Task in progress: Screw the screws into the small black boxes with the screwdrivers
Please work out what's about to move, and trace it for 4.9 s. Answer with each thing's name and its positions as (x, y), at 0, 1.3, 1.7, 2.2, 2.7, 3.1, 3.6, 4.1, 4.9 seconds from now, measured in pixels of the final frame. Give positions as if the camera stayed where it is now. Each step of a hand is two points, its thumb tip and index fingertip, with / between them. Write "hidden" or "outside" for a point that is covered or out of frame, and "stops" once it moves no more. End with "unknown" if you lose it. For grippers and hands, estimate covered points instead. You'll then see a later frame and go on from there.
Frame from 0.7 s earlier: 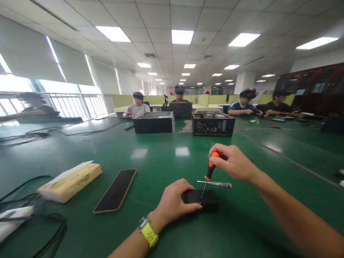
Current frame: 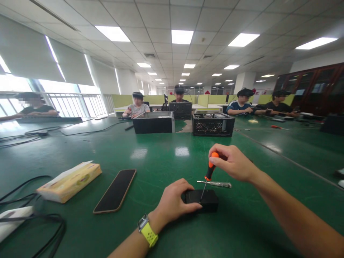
orange and black screwdriver: (210, 173) (205, 173) (207, 173) (203, 176) (207, 176) (207, 177) (212, 179) (213, 183) (214, 180)
right hand: (210, 159)/(211, 162) (209, 161)/(201, 154) (209, 158)/(201, 153) (203, 162)/(197, 150) (210, 161)/(203, 155) (207, 162)/(202, 156) (213, 168)/(208, 167) (214, 179)/(213, 173) (218, 176)/(212, 168)

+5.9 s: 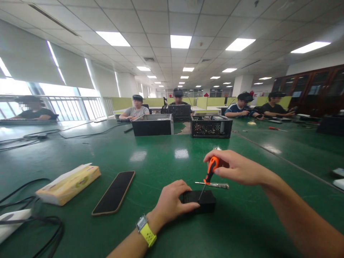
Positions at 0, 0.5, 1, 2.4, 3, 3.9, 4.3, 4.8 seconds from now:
orange and black screwdriver: (208, 177) (224, 152) (227, 179) (227, 182) stops
clear tester screwdriver: (213, 185) (213, 185) (213, 185) (224, 176) (227, 178) (229, 187) (231, 191) (228, 199)
right hand: (214, 171)/(206, 165) (223, 154)/(216, 152) (224, 186)/(225, 185) (229, 163)/(227, 162) (231, 171)/(231, 170) (233, 185)/(233, 189) (233, 193)/(234, 195) (232, 204)/(232, 205)

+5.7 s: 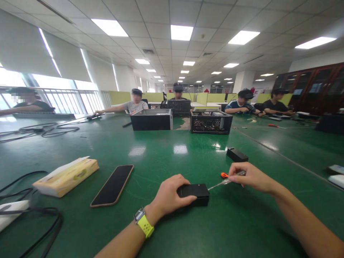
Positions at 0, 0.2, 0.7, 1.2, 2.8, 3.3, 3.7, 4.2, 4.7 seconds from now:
clear tester screwdriver: (226, 181) (226, 182) (222, 190) (220, 192) hidden hidden (283, 160) (284, 158) (251, 155)
small black box: (193, 194) (193, 195) (192, 195) (192, 194) hidden hidden (268, 163) (267, 164) (275, 164)
left hand: (194, 198)/(191, 188) (194, 198)/(191, 187) (195, 198)/(190, 187) (195, 198)/(191, 187) (191, 187)/(190, 181) (191, 189)/(190, 183) stops
right hand: (229, 179)/(231, 180) (227, 180)/(229, 181) (225, 193)/(227, 194) (222, 195)/(222, 195) unknown

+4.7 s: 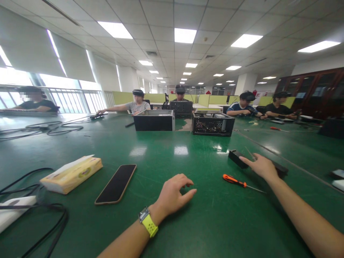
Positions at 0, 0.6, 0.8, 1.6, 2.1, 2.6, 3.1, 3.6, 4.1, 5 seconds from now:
orange and black screwdriver: (242, 184) (242, 184) (242, 184) (242, 184) (235, 176) (231, 167) (221, 168) (220, 168) (214, 167) (213, 170)
clear tester screwdriver: (253, 158) (219, 182) (217, 186) (219, 182) stops
small black box: (238, 158) (201, 189) (200, 193) (200, 198) (201, 199) (203, 202) stops
left hand: (194, 191)/(193, 188) (200, 198)/(197, 176) (200, 202)/(198, 189) (201, 202)/(200, 191) (201, 203)/(200, 192) (203, 207)/(202, 195) (204, 209)/(203, 196) (204, 210)/(202, 196) (197, 213)/(193, 194) (191, 208)/(187, 195)
right hand: (243, 158)/(252, 157) (212, 198)/(205, 183) (210, 208)/(202, 190) (216, 184)/(210, 182) (238, 178)/(234, 172) (232, 164)/(229, 152) (224, 166)/(228, 149) (220, 168)/(224, 151) (214, 149)/(208, 149) (216, 152)/(210, 150)

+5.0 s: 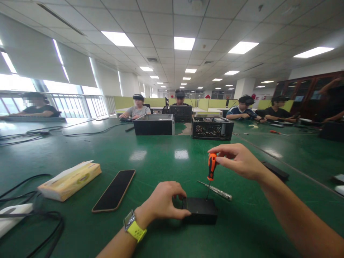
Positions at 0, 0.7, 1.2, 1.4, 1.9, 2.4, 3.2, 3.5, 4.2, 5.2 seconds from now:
orange and black screwdriver: (210, 176) (211, 176) (210, 177) (211, 177) (210, 177) (205, 182) stops
right hand: (214, 158)/(207, 156) (214, 162)/(204, 156) (212, 159)/(207, 157) (212, 160)/(208, 158) (210, 162)/(205, 157) (207, 166)/(202, 159) (207, 168)/(201, 160) (206, 169)/(200, 162) (206, 169)/(198, 162) (205, 166)/(200, 161)

